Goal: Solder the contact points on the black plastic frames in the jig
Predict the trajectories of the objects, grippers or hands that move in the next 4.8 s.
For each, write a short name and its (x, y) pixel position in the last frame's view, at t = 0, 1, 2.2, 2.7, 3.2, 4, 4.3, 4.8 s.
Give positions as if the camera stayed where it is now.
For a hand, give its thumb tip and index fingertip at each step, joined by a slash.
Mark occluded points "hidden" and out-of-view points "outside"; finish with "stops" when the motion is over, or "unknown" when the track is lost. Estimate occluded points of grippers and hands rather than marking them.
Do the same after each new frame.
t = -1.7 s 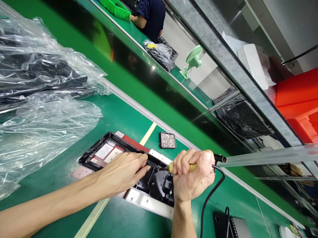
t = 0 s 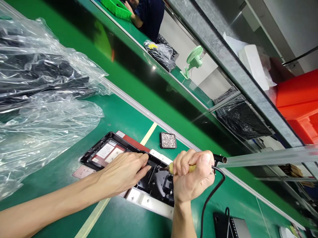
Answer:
right hand: (205, 149)/(194, 168) (204, 150)/(193, 169) (201, 152)/(193, 170) (201, 151)/(192, 170) (201, 152)/(192, 170) (201, 150)/(192, 167) (199, 150)/(192, 166) (198, 146)/(191, 166)

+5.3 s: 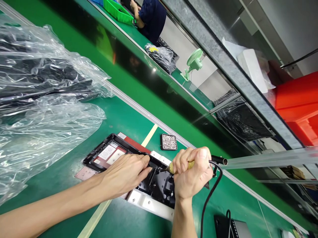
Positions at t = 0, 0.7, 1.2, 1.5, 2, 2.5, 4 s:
yellow-handled soldering iron: (185, 166) (185, 167) (187, 166) (188, 167) (187, 169) (186, 171) (190, 170)
right hand: (200, 147)/(191, 166) (202, 147)/(192, 167) (199, 145)/(193, 162) (200, 147)/(195, 166) (200, 149)/(194, 169) (198, 150)/(193, 171) (204, 155)/(198, 167)

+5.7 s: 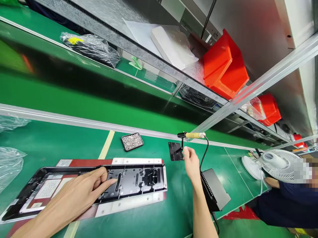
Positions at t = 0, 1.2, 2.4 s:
long black plastic frame: (97, 185) (85, 210) (75, 213)
left hand: (115, 178)/(99, 187) (105, 200)/(93, 211) (106, 203)/(92, 209)
right hand: (183, 150)/(180, 153) (161, 188)/(164, 180) (161, 188)/(161, 181)

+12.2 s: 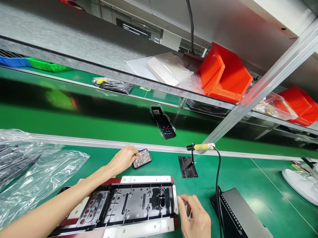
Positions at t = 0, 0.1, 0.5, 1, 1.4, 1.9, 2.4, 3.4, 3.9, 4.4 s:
yellow-handled soldering iron: (201, 147) (201, 147) (201, 147) (201, 146) (227, 167) (203, 201) (167, 203) (159, 201) (159, 198) (161, 199)
right hand: (180, 199)/(179, 200) (185, 192)/(183, 194) (198, 156)/(205, 153) (206, 142)/(204, 141) (242, 164)/(239, 165) (221, 190)/(215, 194) (179, 183)/(173, 203) (165, 183)/(161, 202) (161, 179)/(160, 197) (165, 181)/(162, 198)

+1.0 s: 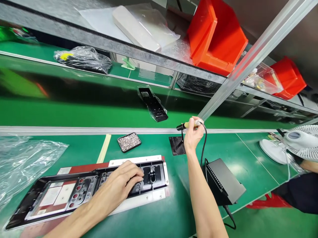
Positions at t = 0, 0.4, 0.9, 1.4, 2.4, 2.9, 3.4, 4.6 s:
yellow-handled soldering iron: (190, 124) (214, 140) (187, 173) (153, 179) (144, 178) (145, 176) (148, 176) (151, 177)
left hand: (141, 175)/(143, 179) (140, 182)/(141, 185) (137, 185)/(142, 179) (111, 187)/(116, 180) (110, 185)/(113, 179) (108, 175)/(112, 170) (126, 138)/(128, 142) (138, 166)/(139, 173)
right hand: (195, 119)/(193, 119) (228, 135)/(225, 137) (205, 161)/(199, 165) (163, 159)/(158, 179) (148, 161)/(146, 179) (146, 158)/(146, 175) (150, 159)/(149, 175) (157, 159)/(153, 177)

